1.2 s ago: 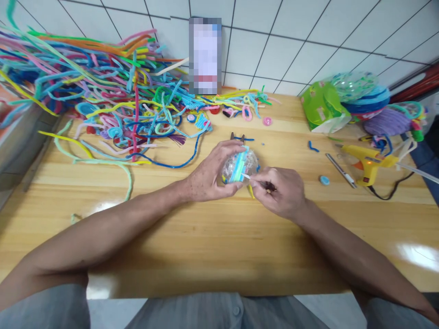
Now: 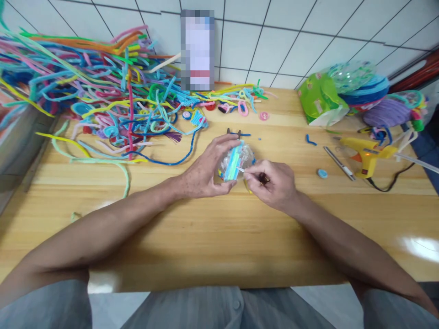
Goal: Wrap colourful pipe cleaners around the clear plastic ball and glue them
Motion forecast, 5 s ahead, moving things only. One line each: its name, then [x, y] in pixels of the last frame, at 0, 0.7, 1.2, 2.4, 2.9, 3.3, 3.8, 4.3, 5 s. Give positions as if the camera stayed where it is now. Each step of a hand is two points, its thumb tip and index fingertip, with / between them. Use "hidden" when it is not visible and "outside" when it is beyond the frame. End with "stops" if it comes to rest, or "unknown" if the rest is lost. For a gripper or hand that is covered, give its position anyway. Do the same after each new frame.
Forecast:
clear plastic ball with pipe cleaner stripes: [236, 163] [235, 157] [236, 154] [236, 165] stops
small metal scissors: [255, 175] [261, 170] [256, 173] [282, 140] [285, 149] stops
left hand: [236, 185]/[244, 143] [237, 181]/[243, 139] [237, 163]/[241, 133] [238, 185]/[243, 149] [237, 181]/[240, 148] [235, 181]/[239, 144] [234, 180]/[242, 147] [234, 179]/[241, 141] [236, 183]/[242, 143]
right hand: [247, 173]/[246, 179] [248, 167]/[249, 167] [246, 172]/[245, 176] [279, 142]/[276, 142] [233, 189]/[237, 141] [232, 184]/[239, 139] [233, 183]/[238, 138] [232, 183]/[240, 136] [233, 192]/[239, 147]

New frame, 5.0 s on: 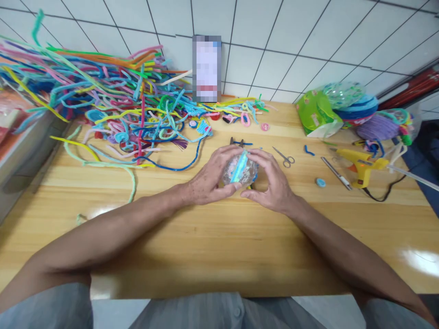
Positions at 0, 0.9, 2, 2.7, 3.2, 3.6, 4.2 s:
clear plastic ball with pipe cleaner stripes: [240, 170] [245, 176] [230, 154] [230, 156] [234, 157] [231, 154] [243, 174]
left hand: [239, 190]/[247, 152] [243, 204]/[250, 168] [217, 138]/[238, 141] [217, 142]/[238, 143] [218, 140]/[238, 140] [217, 142]/[218, 128] [234, 181]/[223, 158]
right hand: [237, 198]/[243, 156] [267, 188]/[253, 163] [242, 191]/[257, 157] [243, 182]/[247, 163] [247, 186]/[261, 158] [253, 173]/[259, 147] [266, 165]/[252, 150]

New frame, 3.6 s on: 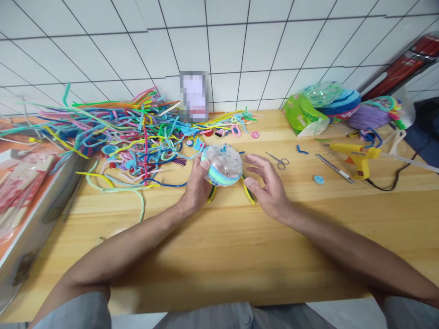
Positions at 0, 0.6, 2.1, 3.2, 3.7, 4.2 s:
clear plastic ball with pipe cleaner stripes: [222, 165] [234, 182] [238, 185] [233, 173] [230, 172] hidden
left hand: [207, 157]/[208, 144] [226, 190]/[215, 170] [245, 207]/[235, 171] [239, 190]/[225, 158] [240, 189]/[224, 157] unknown
right hand: [243, 180]/[245, 156] [252, 171]/[241, 159] [248, 171]/[241, 167] unknown

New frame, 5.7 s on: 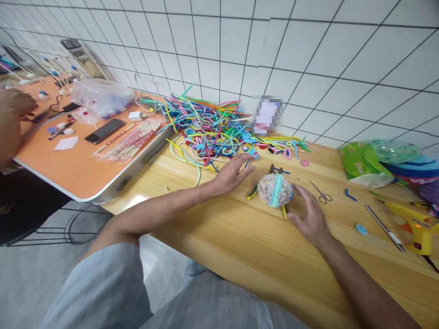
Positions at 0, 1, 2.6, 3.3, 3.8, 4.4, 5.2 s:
long dark blue pipe cleaner: hidden [304, 131] [306, 127] [329, 132] [336, 123] [303, 173] [310, 163]
left hand: [253, 170]/[254, 161] [277, 154]/[260, 164] [272, 148]/[273, 159] [279, 161]/[262, 172] [282, 177]/[259, 178] [271, 206]/[244, 208] [312, 201]/[277, 208]
right hand: [284, 212]/[296, 184] [309, 116]/[291, 132] [313, 124]/[304, 135] [330, 116]/[317, 138] [322, 116]/[308, 140] [373, 110]/[346, 141] [397, 125]/[370, 142]

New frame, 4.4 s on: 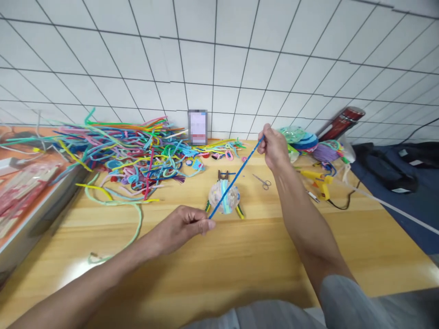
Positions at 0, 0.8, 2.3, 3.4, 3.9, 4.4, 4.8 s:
long dark blue pipe cleaner: [236, 178] [232, 171] [253, 167] stops
left hand: [217, 223]/[195, 236] [244, 208]/[222, 224] [229, 217]/[220, 178] [232, 222]/[225, 187] stops
right hand: [265, 112]/[260, 138] [280, 122]/[273, 136] [253, 188]/[257, 194] [234, 201]/[229, 193] [234, 200]/[231, 194] [233, 200]/[229, 190] [247, 183]/[236, 183]

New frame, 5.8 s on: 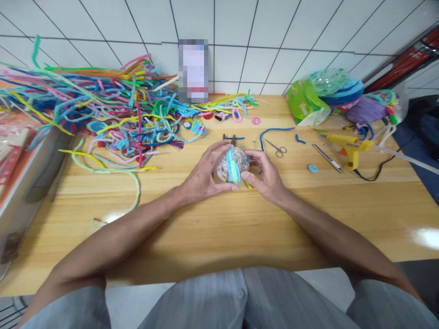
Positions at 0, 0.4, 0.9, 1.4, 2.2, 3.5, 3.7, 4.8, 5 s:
yellow hot glue gun: [351, 147] [351, 147] [351, 147] [330, 149] [276, 155] [273, 157] stops
left hand: [239, 192]/[235, 145] [238, 184]/[236, 149] [240, 186]/[237, 147] [238, 182]/[233, 144] [240, 186]/[236, 146] [242, 191]/[237, 148] stops
right hand: [240, 174]/[243, 155] [281, 152]/[271, 166] [343, 163]/[366, 168] unknown

